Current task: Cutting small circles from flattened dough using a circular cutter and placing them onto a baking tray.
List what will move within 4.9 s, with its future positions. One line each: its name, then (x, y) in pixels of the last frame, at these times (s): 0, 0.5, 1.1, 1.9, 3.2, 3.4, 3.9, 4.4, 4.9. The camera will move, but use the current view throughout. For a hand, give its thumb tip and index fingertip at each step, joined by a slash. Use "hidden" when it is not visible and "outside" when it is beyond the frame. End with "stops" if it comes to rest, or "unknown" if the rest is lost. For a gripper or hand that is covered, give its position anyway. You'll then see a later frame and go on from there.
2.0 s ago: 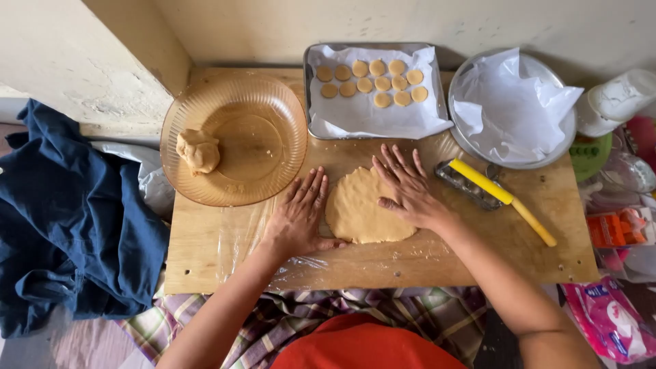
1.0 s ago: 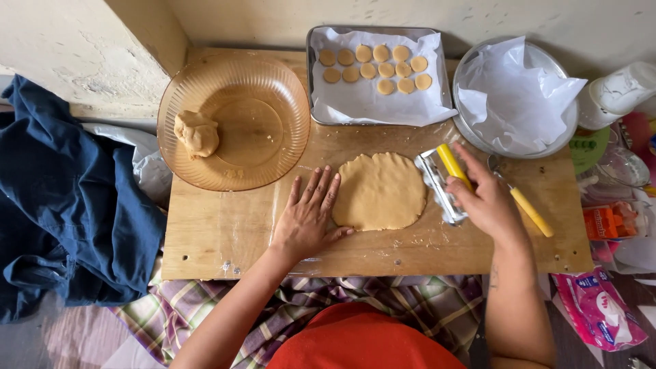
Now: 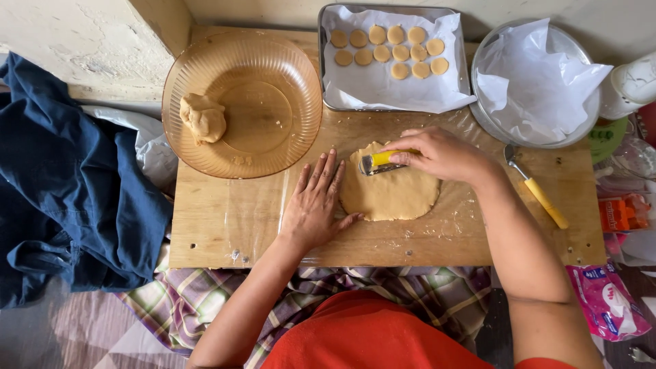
yellow-handled metal multi-circle cutter: (383, 161) (380, 160) (377, 157) (379, 159) (386, 180) (378, 181) (364, 185) stops
right hand: (391, 163)/(387, 151) (388, 159)/(382, 153) (387, 155)/(379, 149) (385, 157)/(379, 151) (397, 180)/(389, 167) (389, 182)/(381, 170) (371, 184)/(366, 174) stops

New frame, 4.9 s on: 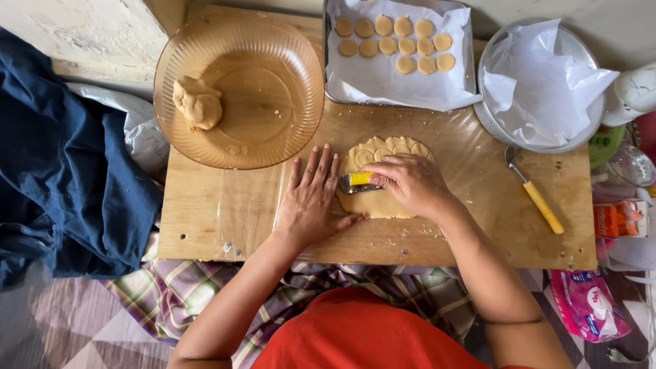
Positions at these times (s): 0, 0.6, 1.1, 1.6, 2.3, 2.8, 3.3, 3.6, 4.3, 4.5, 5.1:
yellow-handled metal multi-circle cutter: (361, 181) (363, 180) (485, 154) (464, 191) (455, 196) (443, 192) (441, 189) (439, 188) (435, 179) (437, 179) (448, 203)
right hand: (371, 181)/(365, 167) (373, 177)/(364, 167) (521, 149)/(500, 142) (465, 199)/(482, 197) (459, 194)/(458, 157) (449, 180)/(450, 161) (441, 183)/(444, 162) (442, 182)/(441, 160) (438, 184)/(431, 162) (442, 181)/(434, 160) (458, 210)/(450, 184)

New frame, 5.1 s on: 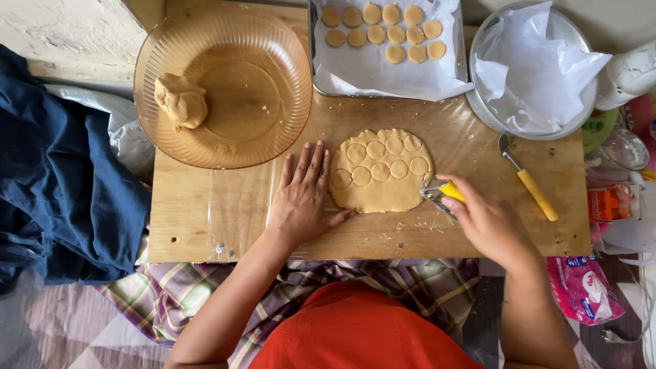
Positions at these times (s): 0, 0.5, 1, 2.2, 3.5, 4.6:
yellow-handled metal multi-circle cutter: (442, 196) (425, 193) (419, 194) (400, 202) (388, 204) (363, 201)
right hand: (452, 203)/(444, 176) (427, 210)/(432, 186) (421, 210)/(430, 193) (400, 222)/(394, 177) (387, 228)/(390, 187) (362, 222)/(362, 188)

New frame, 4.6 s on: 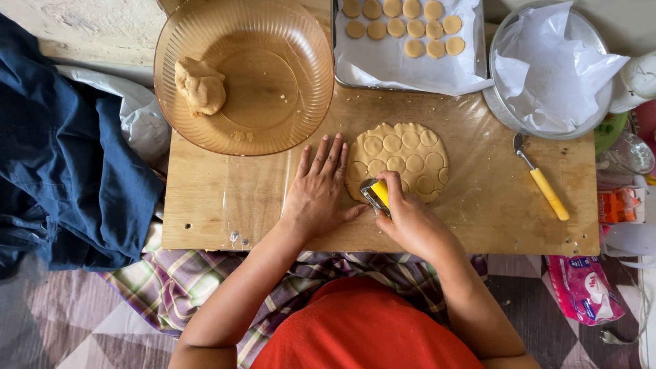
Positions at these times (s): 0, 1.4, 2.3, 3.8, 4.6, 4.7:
yellow-handled metal multi-circle cutter: (376, 196) (475, 123) (470, 143) (546, 156) (551, 153) (551, 153)
small yellow-handled spatula: (540, 178) (540, 178) (540, 178) (540, 178) (496, 152) (492, 147)
left hand: (366, 214)/(346, 145) (365, 207)/(346, 145) (363, 213)/(341, 146) (363, 205)/(345, 145) (428, 133)/(433, 123) (433, 130)/(429, 129)
right hand: (377, 216)/(377, 182) (485, 130)/(485, 102) (532, 189)/(538, 184) (565, 173)/(578, 146) (498, 178)/(502, 168) (472, 172)/(482, 162)

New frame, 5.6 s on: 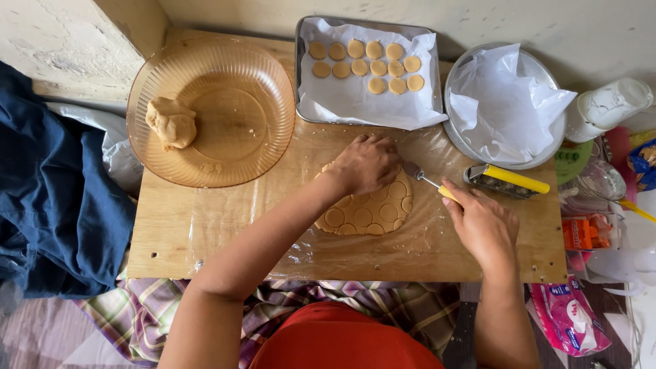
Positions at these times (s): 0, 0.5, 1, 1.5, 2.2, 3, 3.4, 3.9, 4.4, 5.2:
small yellow-handled spatula: (433, 183) (436, 196) (453, 192) (463, 181) (456, 175) (427, 173) (424, 189) (426, 183) (445, 177) (434, 164)
small cut dough circle: hidden hidden hidden (391, 168) (391, 168) (391, 168) (391, 168) (391, 168) (405, 156) (394, 145)
small dough scrap: hidden hidden (419, 174) (423, 169) (429, 161) stops
left hand: (394, 174)/(394, 166) (386, 189)/(400, 178) (390, 187)/(415, 168) (355, 165)/(373, 144) (380, 160)/(376, 156) (386, 162)/(378, 160) (387, 161)/(378, 159) (387, 159)/(379, 159) (395, 146)/(401, 140) (363, 123)/(373, 114)
right hand: (447, 200)/(443, 183) (446, 204)/(440, 192) (466, 209)/(459, 187) (476, 204)/(472, 185) (477, 201)/(468, 187) (443, 198)/(438, 181) (441, 209)/(436, 193) (441, 193)/(435, 177) (453, 194)/(449, 172) (445, 181)/(440, 161)

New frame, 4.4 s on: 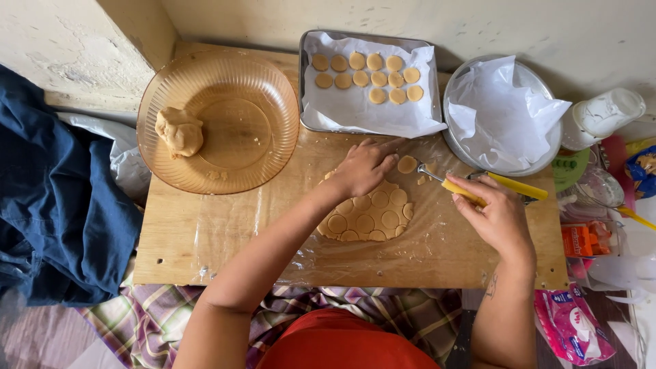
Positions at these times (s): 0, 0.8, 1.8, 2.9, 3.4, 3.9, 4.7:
small yellow-handled spatula: (447, 183) (437, 170) (435, 182) (413, 169) (433, 186) (429, 182) (444, 176)
small cut dough circle: (407, 164) (396, 153) (415, 170) stops
left hand: (397, 154)/(404, 148) (367, 132)/(375, 123) (357, 172)/(366, 155) (360, 175)/(364, 166) (360, 177)/(375, 166) (368, 201)/(384, 191) (388, 203)/(405, 183)
right hand: (455, 201)/(450, 179) (447, 187)/(442, 168) (452, 201)/(448, 187) (431, 185)/(421, 172) (453, 201)/(442, 184) (447, 194)/(438, 178) (463, 189)/(451, 170)

